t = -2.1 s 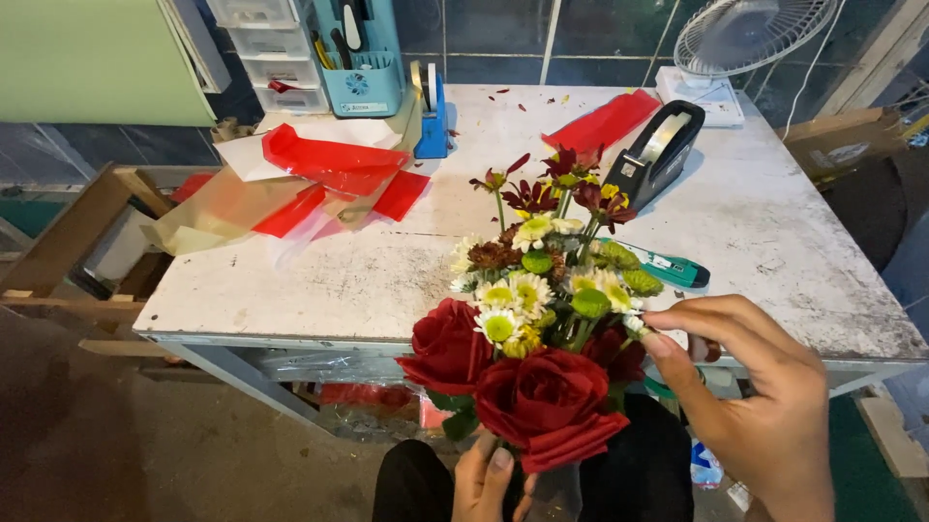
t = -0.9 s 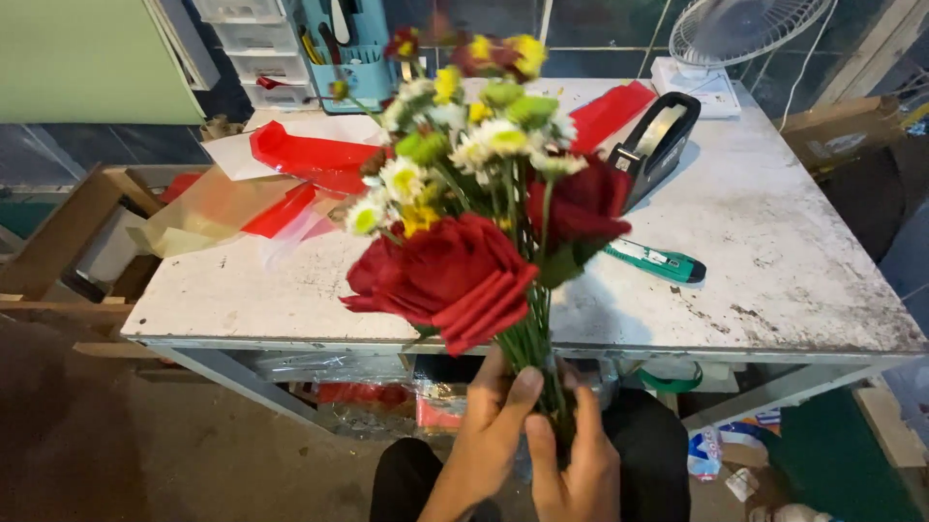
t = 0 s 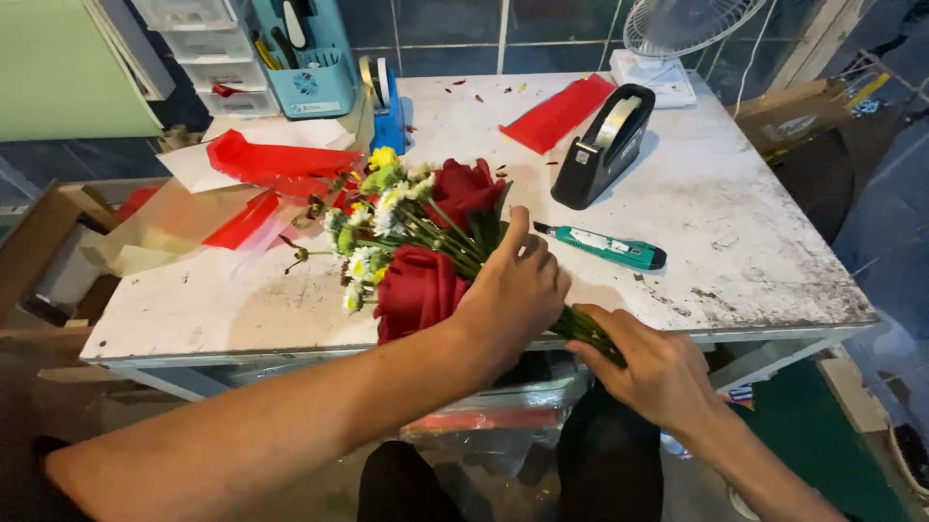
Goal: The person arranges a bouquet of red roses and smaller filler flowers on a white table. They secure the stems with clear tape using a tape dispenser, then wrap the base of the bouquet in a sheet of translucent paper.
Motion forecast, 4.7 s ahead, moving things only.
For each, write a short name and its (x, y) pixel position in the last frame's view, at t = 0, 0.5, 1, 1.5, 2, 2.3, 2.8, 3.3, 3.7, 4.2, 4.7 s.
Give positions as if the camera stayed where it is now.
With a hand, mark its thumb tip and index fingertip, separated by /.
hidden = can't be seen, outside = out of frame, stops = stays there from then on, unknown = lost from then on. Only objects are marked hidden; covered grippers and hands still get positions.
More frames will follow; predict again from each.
bouquet of red roses and filler flowers: (436, 261) (430, 245) (420, 235) (443, 230) (470, 229) (491, 217) (496, 208) (504, 211) (505, 207) (509, 205) (515, 204)
green utility knife: (604, 246) (604, 246) (649, 229) (682, 134) stops
left hand: (536, 307)/(549, 265) (492, 263)/(496, 268) (474, 248)/(477, 256) (494, 238)/(500, 241) (522, 232)/(527, 240) (541, 222)/(553, 228) (549, 210)/(552, 218) (561, 211)/(561, 221) (567, 207)/(569, 214) stops
right hand: (572, 353)/(585, 305) (609, 256)/(601, 249) (661, 252)/(655, 228) (559, 167)/(622, 142) (573, 166)/(643, 127) (629, 130)/(630, 139) (583, 230)/(583, 210) (595, 229)/(593, 197) (625, 135)/(627, 160) (614, 126)/(623, 130) (633, 164)/(632, 170)

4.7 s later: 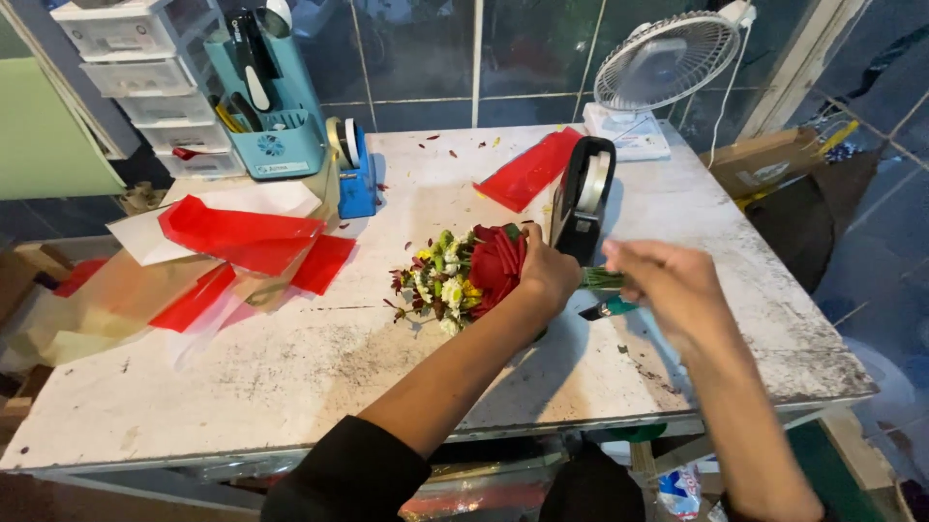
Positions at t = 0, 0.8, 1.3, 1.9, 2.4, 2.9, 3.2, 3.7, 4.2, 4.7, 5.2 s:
bouquet of red roses and filler flowers: (491, 273) (486, 273) (482, 273) (484, 266) (484, 263) (481, 265) (482, 266) (488, 283) (492, 286) (492, 286) (501, 289)
left hand: (544, 283)/(551, 285) (546, 279)/(551, 282) (531, 290)/(547, 280) (533, 287)/(550, 280) (534, 283)/(544, 280) (540, 289)/(550, 277) (546, 293)/(544, 288) (552, 300)/(548, 283) (551, 294)/(550, 274) (557, 301)/(546, 272) (581, 310)/(560, 266)
right hand: (610, 248)/(609, 251) (590, 311)/(588, 313) (586, 313)/(586, 314) (583, 313)/(585, 312) (585, 317)/(583, 316) (585, 310)/(582, 317) (582, 300)/(578, 304) (590, 288)/(583, 291) (592, 280)/(589, 280) (584, 281)/(581, 283) (592, 292)/(586, 287)

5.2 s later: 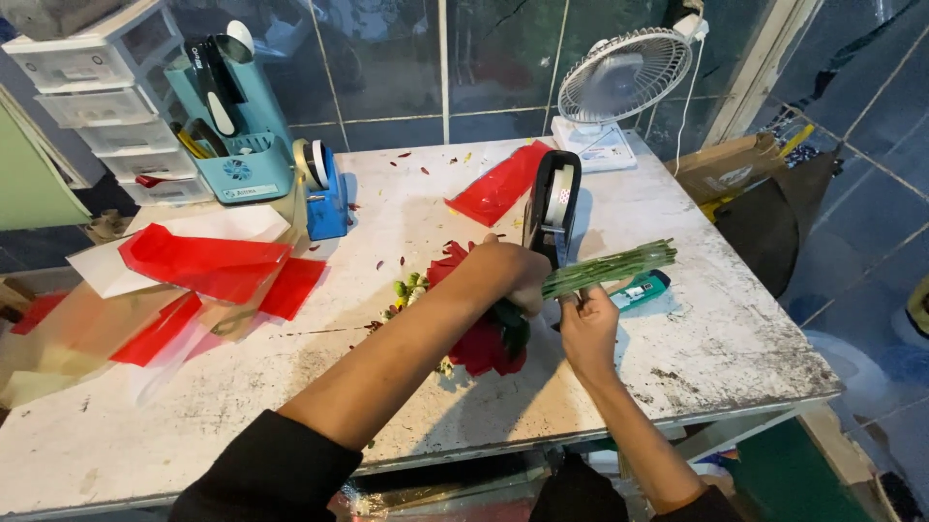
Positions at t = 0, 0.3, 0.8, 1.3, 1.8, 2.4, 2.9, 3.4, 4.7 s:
bouquet of red roses and filler flowers: (473, 304) (475, 306) (477, 306) (468, 304) (467, 310) (457, 320) (456, 320) (461, 322) (452, 317)
left hand: (551, 322)/(531, 278) (535, 318)/(530, 290) (533, 315)/(535, 287) (527, 308)/(524, 298) (535, 323)/(531, 309) (505, 333)/(517, 326) (498, 333)/(519, 321) (486, 265)/(486, 267) (510, 328)/(514, 318)
right hand: (567, 301)/(560, 296) (562, 289)/(559, 272) (566, 302)/(559, 289) (548, 241)/(556, 225) (559, 238)/(548, 231) (548, 255)/(550, 238) (547, 242)/(545, 235) (553, 238)/(546, 248) (532, 265)/(550, 237)

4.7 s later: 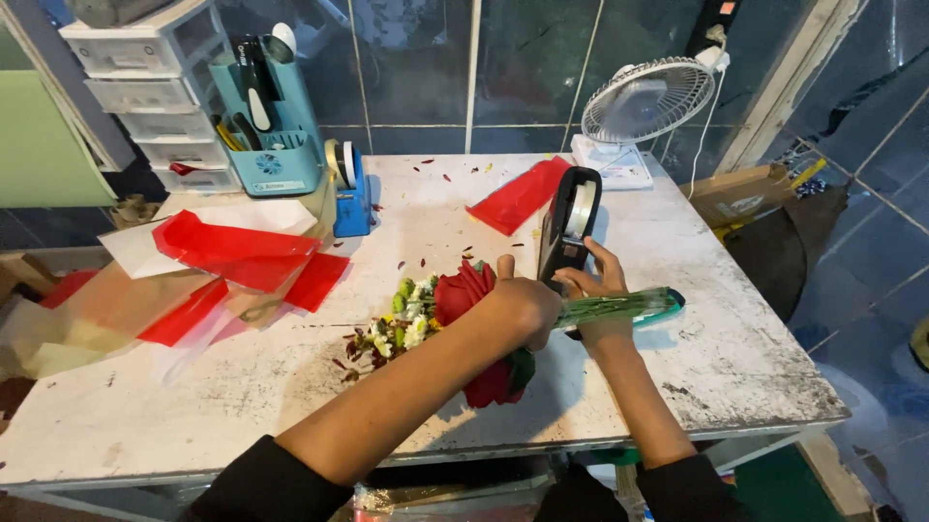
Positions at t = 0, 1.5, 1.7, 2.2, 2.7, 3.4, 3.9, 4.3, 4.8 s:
bouquet of red roses and filler flowers: (472, 322) (411, 352) (424, 353) (437, 368) (438, 371) (440, 385) (446, 377) (457, 361) (486, 358)
left hand: (529, 336)/(531, 327) (490, 377)/(498, 376) (504, 393)/(506, 390) (513, 421)/(527, 405) (514, 429)/(527, 414) (505, 431)/(520, 425) (516, 431)/(526, 429) (523, 408)/(530, 413) (543, 409)/(529, 436)
right hand: (556, 276)/(573, 250) (572, 439)/(573, 419) (577, 434)/(581, 405) (592, 413)/(579, 393) (577, 425)/(571, 404) (575, 407)/(565, 392) (578, 408)/(564, 406) (583, 417)/(562, 412) (590, 457)/(566, 436)

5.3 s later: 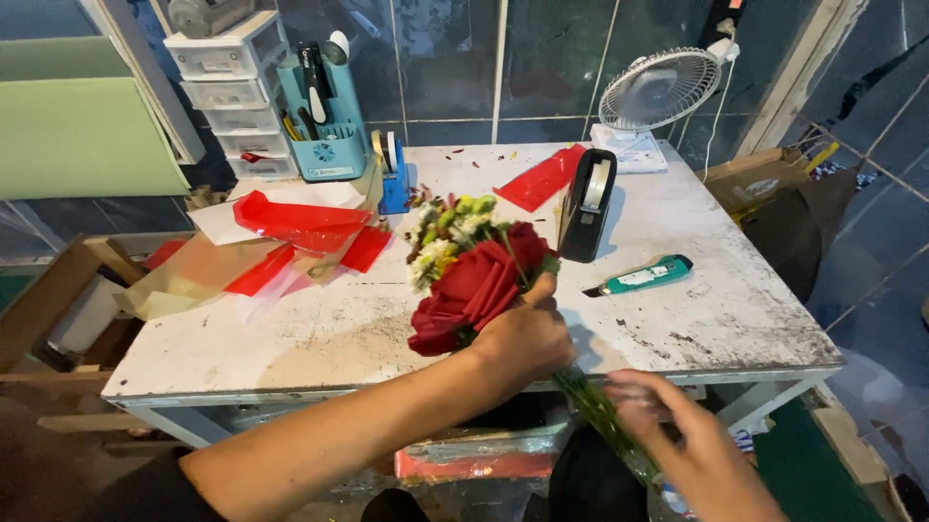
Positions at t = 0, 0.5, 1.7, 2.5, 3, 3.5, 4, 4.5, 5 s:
bouquet of red roses and filler flowers: (486, 290) (492, 306) (510, 283) (490, 267) (495, 252) (499, 254) (503, 253) stops
left hand: (543, 329)/(525, 356) (552, 338)/(543, 385) (569, 319)/(562, 327) (547, 281)/(560, 270) (552, 260)/(562, 254) (548, 265)/(555, 270) (546, 263)/(555, 272) (546, 264)/(559, 267) (560, 268)/(563, 276)
right hand: (619, 389)/(601, 376) (586, 418)/(589, 370) (593, 371)/(602, 332) (624, 230)/(619, 216) (599, 193)/(604, 213) (591, 195)/(608, 201) (586, 194)/(610, 199) (601, 190)/(601, 192) (606, 256)/(601, 249)

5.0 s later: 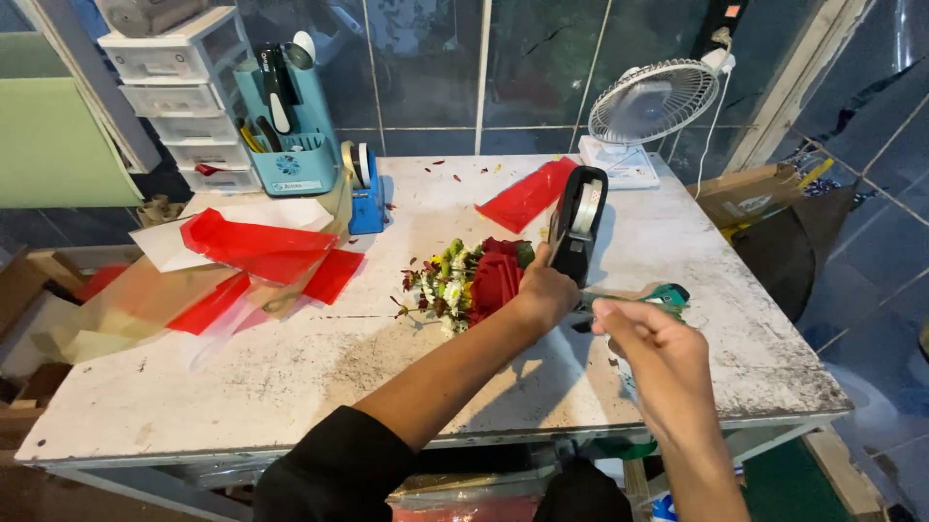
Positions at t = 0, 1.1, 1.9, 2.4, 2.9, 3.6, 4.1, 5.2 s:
bouquet of red roses and filler flowers: (491, 284) (478, 290) (477, 302) (478, 298) stops
left hand: (548, 304)/(551, 313) (513, 329)/(547, 303) (532, 333)/(532, 328) (500, 333)/(538, 312) (516, 321)/(539, 314) (534, 314)/(542, 318) stops
right hand: (603, 311)/(596, 300) (581, 358)/(572, 360) (515, 288)/(515, 286) (584, 352)/(574, 362) (578, 363)/(571, 369) (579, 369)/(572, 369) (573, 371)/(570, 372) (575, 371)/(567, 384)

